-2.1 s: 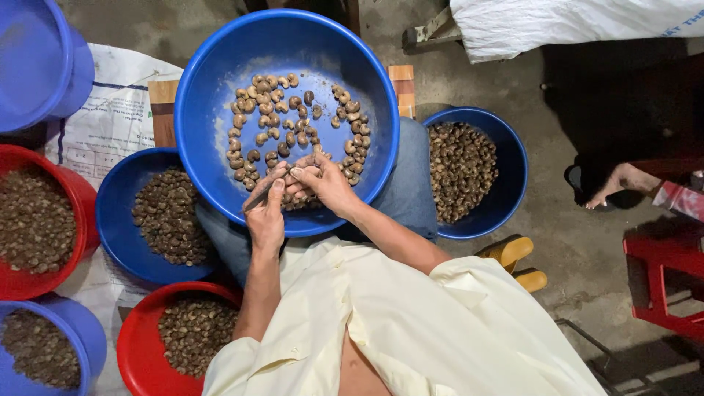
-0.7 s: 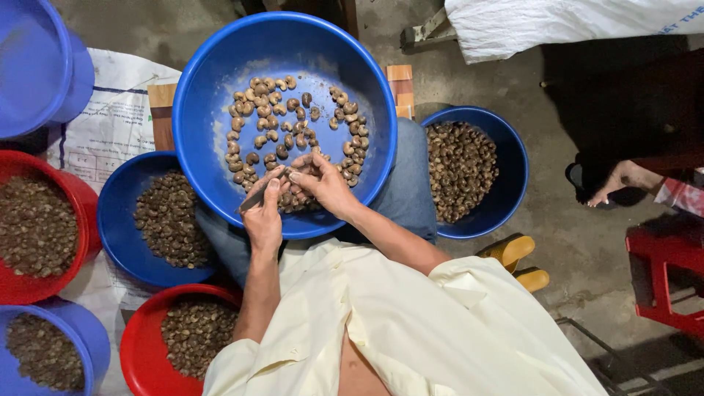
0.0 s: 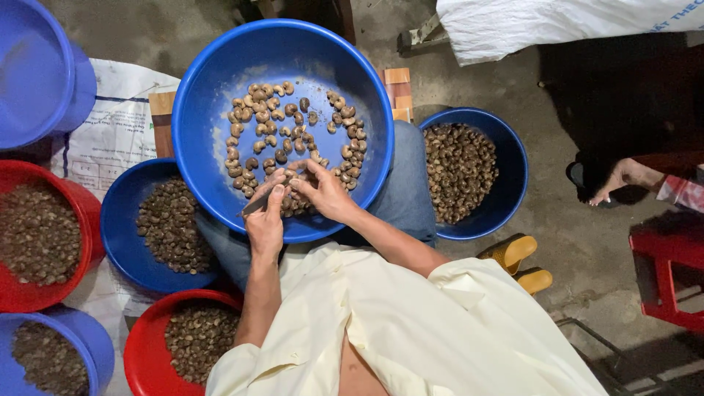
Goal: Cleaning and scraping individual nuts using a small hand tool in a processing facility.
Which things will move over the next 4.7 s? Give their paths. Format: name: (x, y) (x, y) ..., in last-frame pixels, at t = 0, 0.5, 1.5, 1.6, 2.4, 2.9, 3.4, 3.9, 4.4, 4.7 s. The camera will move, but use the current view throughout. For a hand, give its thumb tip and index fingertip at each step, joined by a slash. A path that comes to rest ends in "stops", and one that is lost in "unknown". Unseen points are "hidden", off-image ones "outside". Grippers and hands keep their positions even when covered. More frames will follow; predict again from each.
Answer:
brown cashew nuts: (289, 178) (289, 177) (289, 178) (289, 179) (290, 184) (411, 124) hidden hidden hidden hidden
left hand: (280, 186)/(283, 179) (277, 187)/(281, 178) (277, 185)/(281, 177) (276, 185)/(280, 177) (273, 185)/(277, 176) (272, 186)/(276, 176) (273, 185)/(278, 177) (265, 187)/(268, 178) stops
right hand: (291, 180)/(289, 166) (293, 179)/(292, 168) (293, 179)/(292, 166) (292, 182)/(292, 164) (294, 186)/(291, 166) (392, 120)/(402, 111) (401, 127)/(404, 118) (302, 191)/(294, 185) (298, 188)/(300, 187) (301, 187)/(303, 186)

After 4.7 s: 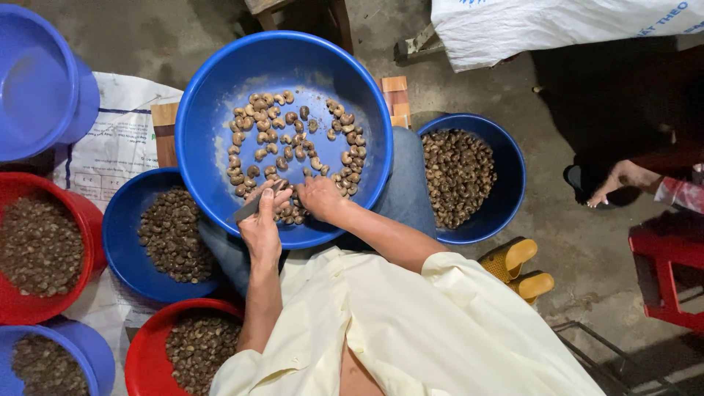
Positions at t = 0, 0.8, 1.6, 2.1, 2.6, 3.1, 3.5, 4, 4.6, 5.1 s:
right hand: (302, 194)/(304, 193) (302, 199)/(303, 194) (294, 183)/(291, 178) (287, 187)/(288, 183) (288, 186)/(292, 185) (289, 183)/(291, 177) (289, 185)/(295, 177) (289, 186)/(296, 182) (290, 181)/(291, 174) (288, 182)/(287, 174)

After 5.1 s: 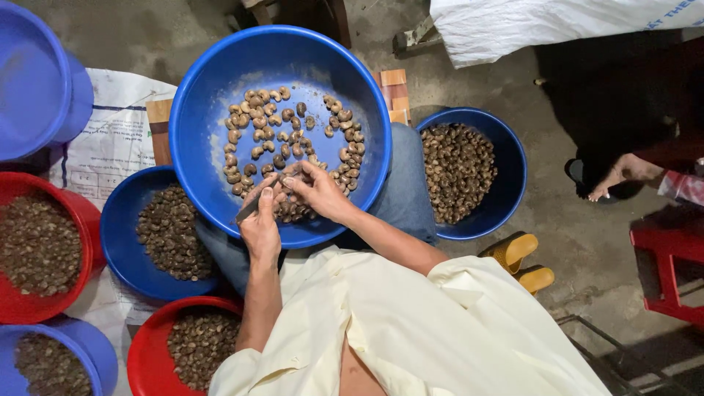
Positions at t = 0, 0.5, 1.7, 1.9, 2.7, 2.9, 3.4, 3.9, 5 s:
right hand: (284, 180)/(283, 172) (287, 181)/(287, 173) (288, 181)/(287, 173) (287, 182)/(287, 172) (286, 186)/(288, 181) (288, 186)/(289, 178) (289, 188)/(296, 180) (434, 126)/(443, 121) (310, 201)/(306, 195)

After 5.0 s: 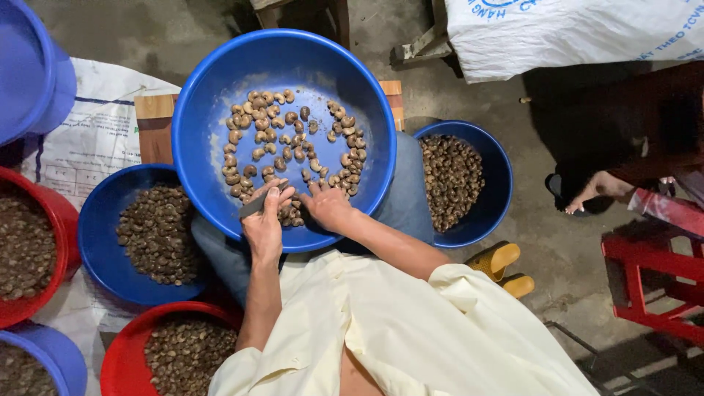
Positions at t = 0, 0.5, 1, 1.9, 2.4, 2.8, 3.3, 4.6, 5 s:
right hand: (310, 205)/(305, 200) (296, 209)/(295, 206) (296, 206)/(291, 189) (288, 182)/(289, 179) stops

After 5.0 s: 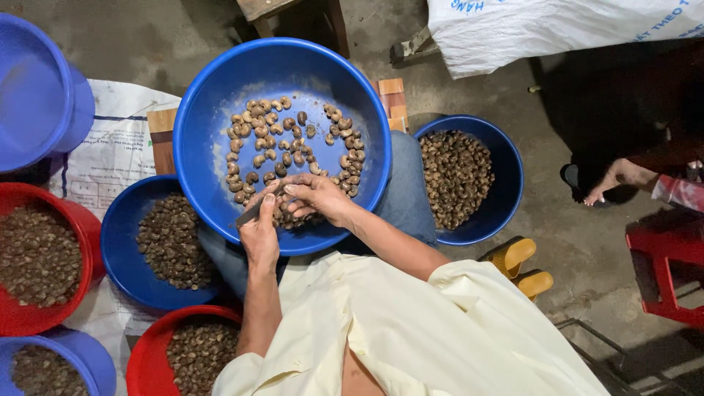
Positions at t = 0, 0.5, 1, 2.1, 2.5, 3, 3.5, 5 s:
brown cashew nuts: (282, 189) (282, 190) (286, 194) (283, 191) (285, 189) (285, 192) (287, 192) (295, 185)

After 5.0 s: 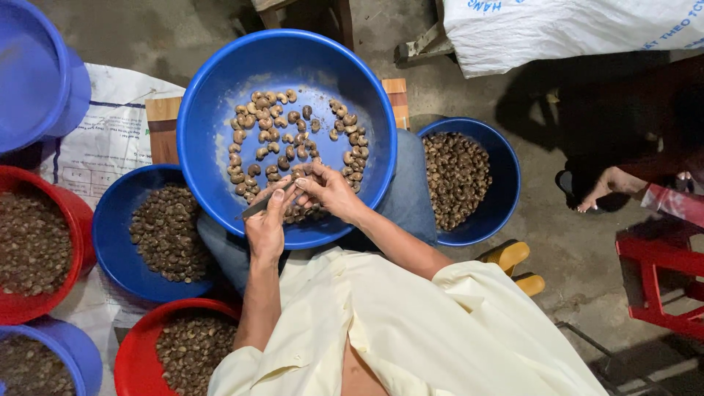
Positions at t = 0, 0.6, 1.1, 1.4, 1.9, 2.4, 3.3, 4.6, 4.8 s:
small dark scraping knife: (262, 205) (245, 212) (247, 205) (246, 205) (252, 198) (255, 195) (265, 200) stops
left hand: (282, 190)/(285, 182) (258, 199)/(263, 189) (257, 195)/(262, 183) (260, 189)/(266, 179) (268, 185)/(271, 175) (271, 180)/(273, 172) (281, 187)/(286, 179) stops
right hand: (297, 181)/(293, 168) (416, 135)/(416, 125) (404, 141)/(402, 135) (321, 168)/(311, 156) (314, 163)/(308, 153) (305, 174)/(300, 160) (293, 182)/(312, 161) (297, 194)/(304, 182) (296, 195)/(307, 186)

